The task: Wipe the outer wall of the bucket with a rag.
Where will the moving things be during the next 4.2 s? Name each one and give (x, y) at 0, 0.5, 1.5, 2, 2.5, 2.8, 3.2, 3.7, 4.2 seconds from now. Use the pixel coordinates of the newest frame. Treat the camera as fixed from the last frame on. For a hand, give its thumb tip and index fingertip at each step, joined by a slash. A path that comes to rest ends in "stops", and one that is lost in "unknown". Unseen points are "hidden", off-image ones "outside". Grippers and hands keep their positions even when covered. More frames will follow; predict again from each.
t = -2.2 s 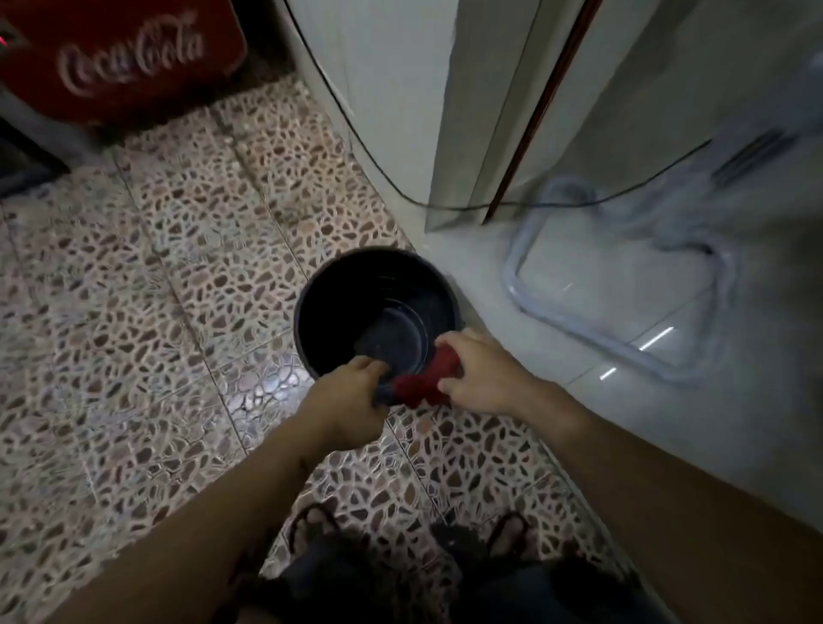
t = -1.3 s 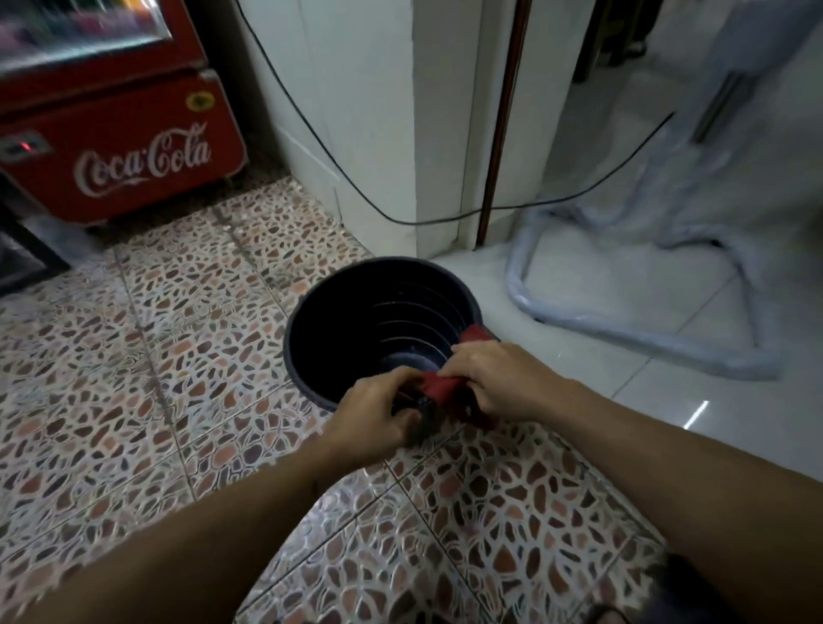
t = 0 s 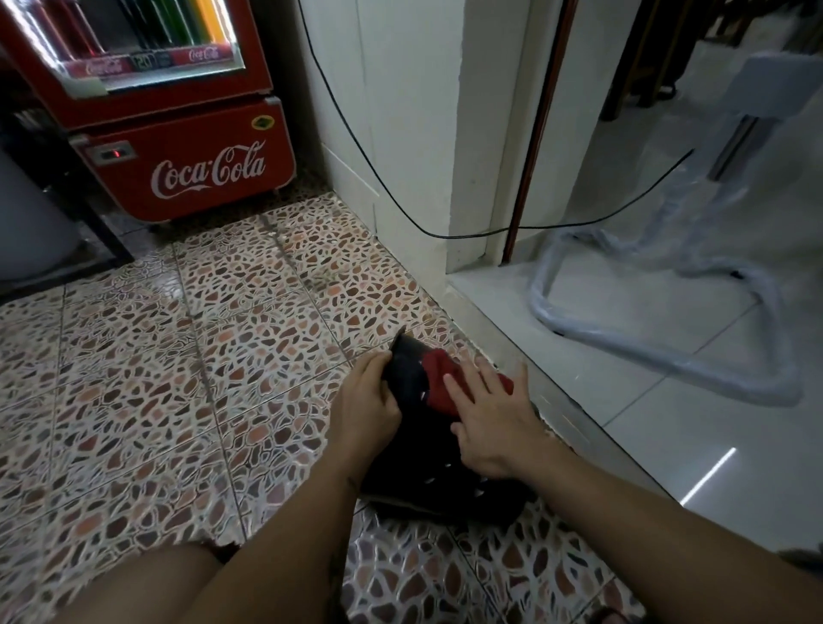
black plastic bucket: (435, 444) (451, 453) (447, 450) (457, 441) (454, 439) (455, 440) (456, 440) (453, 435) (446, 500)
red rag: (453, 383) (437, 373) (448, 382) (452, 369) (491, 385) (445, 381) (491, 382) (491, 395) (437, 417)
left hand: (383, 384)/(388, 354) (394, 382)/(403, 356) (391, 381)/(401, 359) (395, 372)/(402, 345) (395, 367)/(403, 345) (393, 365)/(400, 343) (396, 361)/(402, 341) (400, 367)/(402, 342) (385, 392)/(393, 372)
right hand: (452, 422)/(449, 367) (465, 390)/(436, 353) (433, 405)/(438, 363) (460, 368)/(456, 351) (493, 389)/(487, 370) (439, 406)/(428, 370) (480, 385)/(481, 365) (480, 415)/(479, 377) (431, 439)/(427, 401)

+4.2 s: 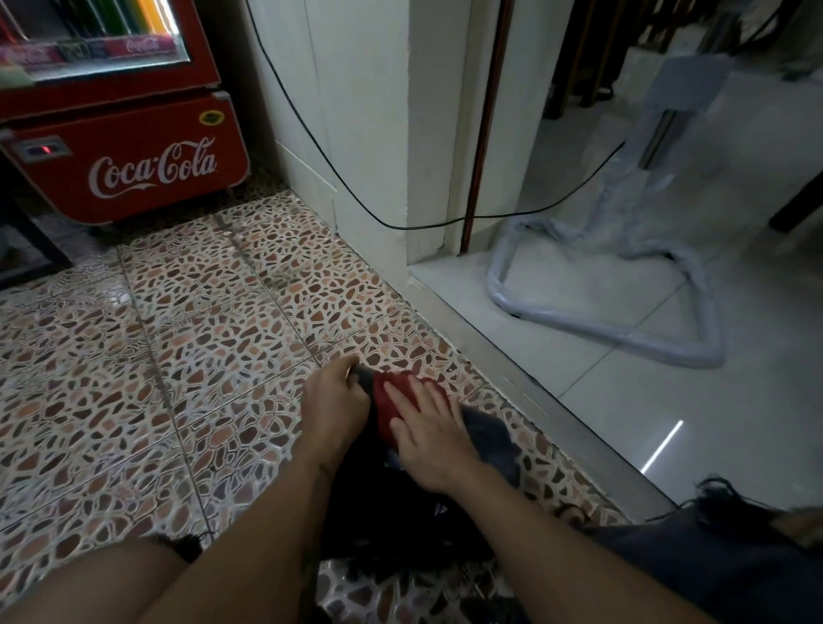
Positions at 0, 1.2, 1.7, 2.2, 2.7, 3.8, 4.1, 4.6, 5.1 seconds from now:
black plastic bucket: (414, 473) (410, 444) (402, 434) (404, 432) (405, 428) (406, 427) (418, 430) (411, 430) (423, 467)
red rag: (401, 396) (473, 391) (459, 400) (407, 395) (463, 387) (434, 391) (467, 375) (459, 393) (461, 399)
left hand: (349, 376)/(357, 356) (342, 413)/(342, 371) (336, 381)/(340, 347) (337, 378)/(338, 345) (340, 372)/(342, 341) (341, 367)/(338, 338) (353, 373)/(347, 342) (357, 393)/(353, 355) (358, 392)/(366, 367)
right hand: (396, 416)/(391, 382) (468, 402)/(469, 376) (441, 431)/(437, 383) (378, 431)/(369, 377) (435, 407)/(442, 368) (407, 430)/(400, 384) (439, 382)/(436, 358) (429, 418)/(426, 378) (436, 405)/(424, 381)

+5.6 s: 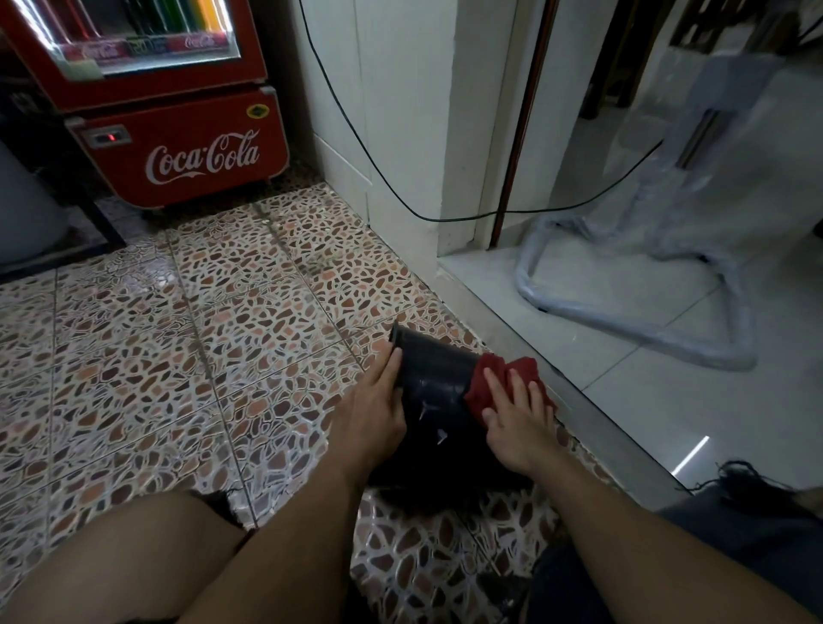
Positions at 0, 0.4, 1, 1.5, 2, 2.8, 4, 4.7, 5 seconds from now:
black plastic bucket: (453, 422) (444, 411) (440, 400) (443, 401) (444, 401) (445, 410) (441, 398) stops
red rag: (507, 383) (449, 370) (440, 369) (481, 365) (498, 371) (500, 376) (426, 334) (502, 360) (460, 374)
left hand: (397, 386)/(395, 343) (388, 360)/(389, 328) (383, 342)/(386, 322) (386, 342)/(385, 323) (390, 336)/(387, 312) (381, 357)/(382, 333) (380, 335)/(386, 318) (385, 328)/(390, 315) (386, 329)/(388, 316)
right hand: (486, 407)/(489, 366) (429, 399)/(418, 357) (419, 412)/(408, 364) (440, 376)/(443, 342) (481, 402)/(485, 361) (479, 385)/(476, 361) (411, 337)/(398, 317) (480, 379)/(474, 346) (434, 420)/(419, 367)

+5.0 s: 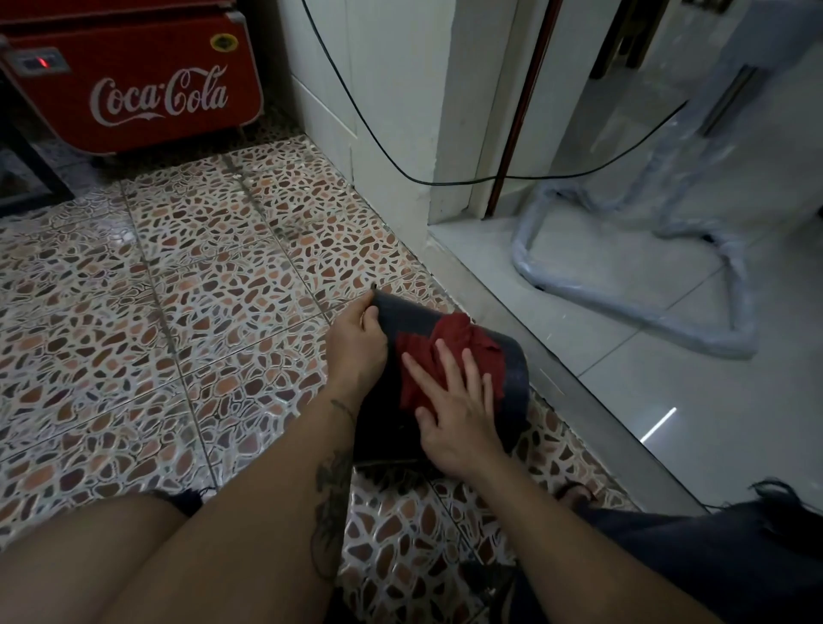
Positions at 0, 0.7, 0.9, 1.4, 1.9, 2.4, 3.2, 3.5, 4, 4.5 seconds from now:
black plastic bucket: (435, 386) (433, 405) (435, 403) (429, 389) (434, 381) (433, 388) (441, 382) (440, 373) (439, 380) (436, 378)
red rag: (451, 362) (446, 356) (467, 367) (434, 342) (440, 343) (433, 323) (452, 350) (496, 342) (437, 343) (467, 342)
left hand: (370, 308)/(373, 292) (368, 337)/(369, 305) (369, 342)/(370, 309) (368, 323)/(373, 298) (374, 305)/(382, 286) (372, 304)/(379, 286) (375, 299)/(380, 284) (379, 327)/(376, 293) stops
right hand: (421, 411)/(406, 352) (423, 393)/(410, 345) (445, 400)/(443, 352) (416, 374)/(401, 325) (417, 371)/(406, 327) (406, 336)/(405, 300) (427, 391)/(420, 340) (483, 364)/(484, 326) (422, 392)/(401, 342) (440, 372)/(429, 325)

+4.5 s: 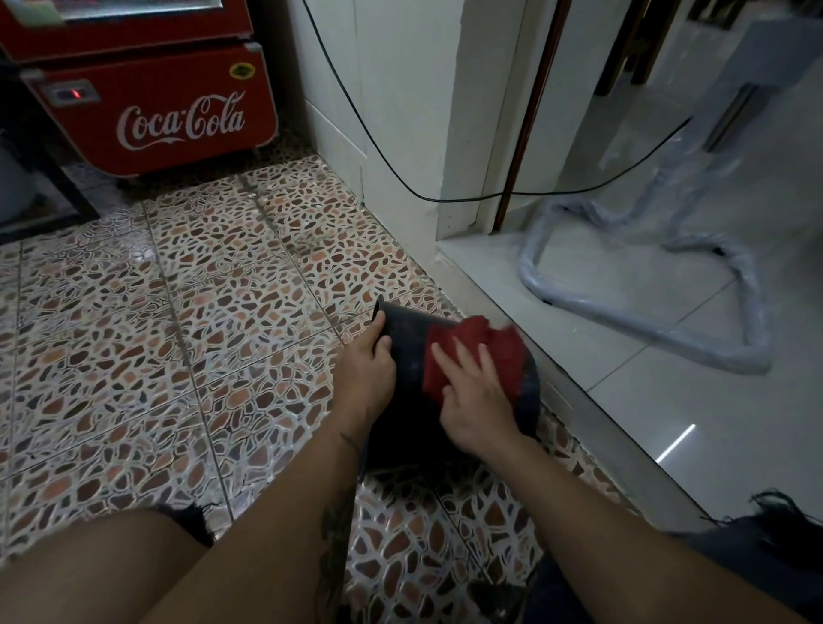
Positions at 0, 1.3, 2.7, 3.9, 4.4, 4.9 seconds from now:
red rag: (475, 356) (501, 346) (438, 341) (440, 334) (519, 366) (500, 376)
left hand: (383, 337)/(382, 312) (382, 365)/(379, 321) (377, 339)/(381, 307) (382, 340)/(384, 304) (393, 335)/(399, 303) (399, 328)/(400, 295)
right hand: (447, 387)/(437, 340) (477, 364)/(478, 324) (416, 354)/(406, 318) (422, 344)/(407, 311) (506, 379)/(503, 352) (473, 409)/(469, 354)

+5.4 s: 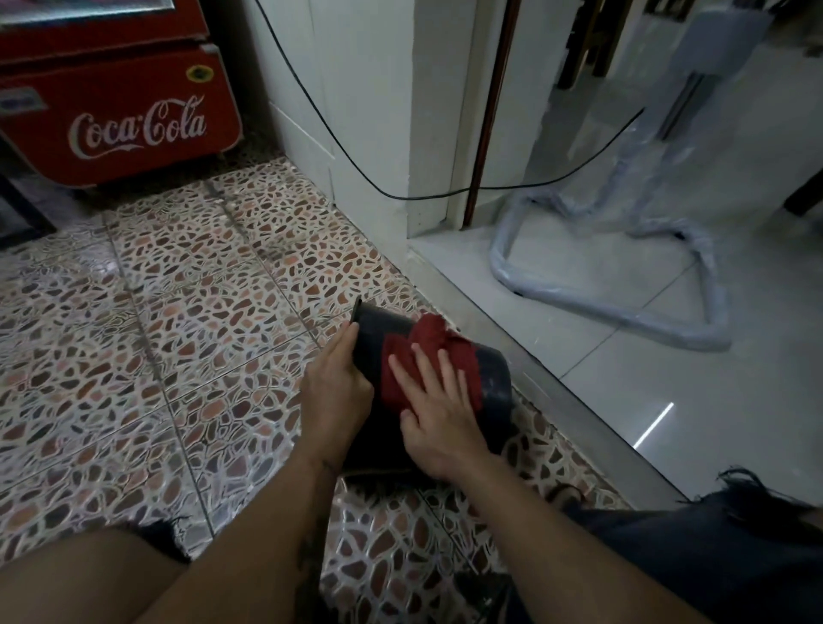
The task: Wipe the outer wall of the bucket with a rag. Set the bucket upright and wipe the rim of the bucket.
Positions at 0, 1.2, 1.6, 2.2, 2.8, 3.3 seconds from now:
black plastic bucket: (422, 394) (412, 395) (341, 342) (372, 352) stops
red rag: (431, 363) (467, 383) (464, 401) (491, 399) (446, 409) (423, 411)
left hand: (349, 361)/(355, 323) (353, 325)/(357, 288) (379, 352)/(410, 312) (432, 401)/(432, 362) (428, 372)/(421, 364) (414, 435)/(404, 407)
right hand: (412, 409)/(404, 352) (483, 384)/(454, 363) (481, 365)/(452, 345) (486, 364)/(467, 351) (487, 369)/(474, 348) (440, 418)/(429, 376)

